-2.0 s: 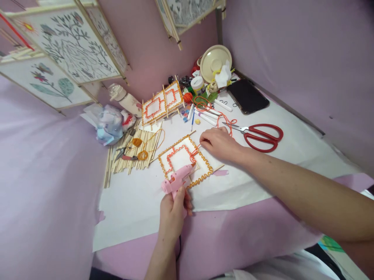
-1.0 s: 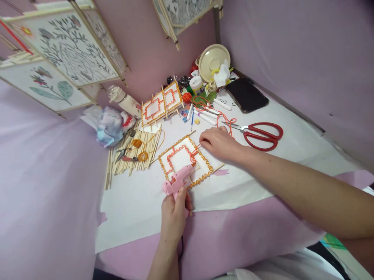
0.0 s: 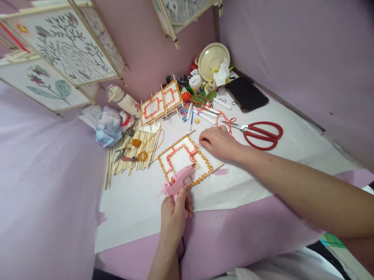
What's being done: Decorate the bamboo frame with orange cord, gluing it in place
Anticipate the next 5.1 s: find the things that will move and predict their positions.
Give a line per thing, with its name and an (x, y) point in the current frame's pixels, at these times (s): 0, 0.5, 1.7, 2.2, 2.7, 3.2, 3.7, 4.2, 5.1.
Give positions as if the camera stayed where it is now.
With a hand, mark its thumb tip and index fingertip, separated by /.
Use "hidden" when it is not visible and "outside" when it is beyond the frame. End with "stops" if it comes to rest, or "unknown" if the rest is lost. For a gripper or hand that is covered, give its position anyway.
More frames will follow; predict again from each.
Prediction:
pink hot glue gun: (177, 181) (178, 180) (177, 183) (176, 183) (177, 184) (177, 185) (178, 186) (176, 189) (139, 195)
orange cord: (198, 146) (199, 146) (198, 147) (199, 147) (199, 147) (199, 147) (199, 146) (199, 147) (200, 155)
left hand: (183, 188)/(190, 205) (184, 188)/(190, 205) (183, 189)/(190, 213) (182, 189)/(190, 211) (183, 189)/(190, 213) (183, 191)/(190, 216) (184, 192)/(189, 215) (179, 198)/(186, 211) (171, 182)/(172, 174)
right hand: (204, 140)/(202, 146) (203, 140)/(202, 146) (202, 144)/(201, 147) (202, 144)/(202, 146) (202, 144)/(201, 147) (201, 144)/(202, 147) (201, 144)/(202, 147) (201, 144)/(202, 147) (203, 152)/(204, 156)

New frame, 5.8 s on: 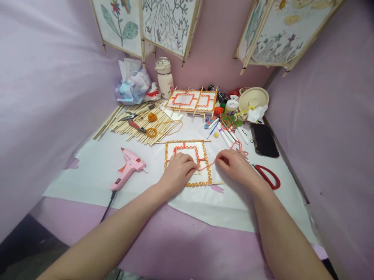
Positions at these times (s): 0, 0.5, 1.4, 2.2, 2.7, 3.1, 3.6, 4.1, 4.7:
orange cord: (213, 163) (214, 161) (210, 164) (202, 169) stops
left hand: (196, 168)/(198, 170) (196, 168)/(198, 171) (204, 167)/(210, 161) (193, 177)/(199, 174) (192, 177)/(193, 177) (194, 173)/(194, 174) (195, 170)/(195, 167) (189, 171)/(195, 167) (194, 169)/(196, 173)
right hand: (220, 160)/(218, 164) (223, 158)/(221, 161) (214, 163)/(211, 165) (207, 167)/(204, 168) (204, 169)/(203, 173) (203, 169)/(203, 173) (206, 169)/(204, 169) (204, 170)/(203, 172) (204, 170)/(204, 172)

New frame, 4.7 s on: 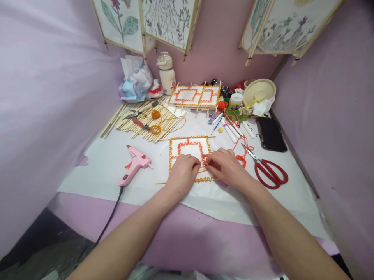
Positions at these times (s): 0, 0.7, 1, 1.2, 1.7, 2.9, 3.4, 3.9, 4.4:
orange cord: (205, 166) (204, 166) (205, 168) (206, 171) (219, 161) (207, 170) (208, 167) stops
right hand: (209, 165)/(208, 167) (209, 166)/(208, 168) (211, 169)/(210, 169) (212, 171)/(212, 174) (230, 157)/(228, 159) (210, 169)/(211, 173) (213, 164)/(212, 169) stops

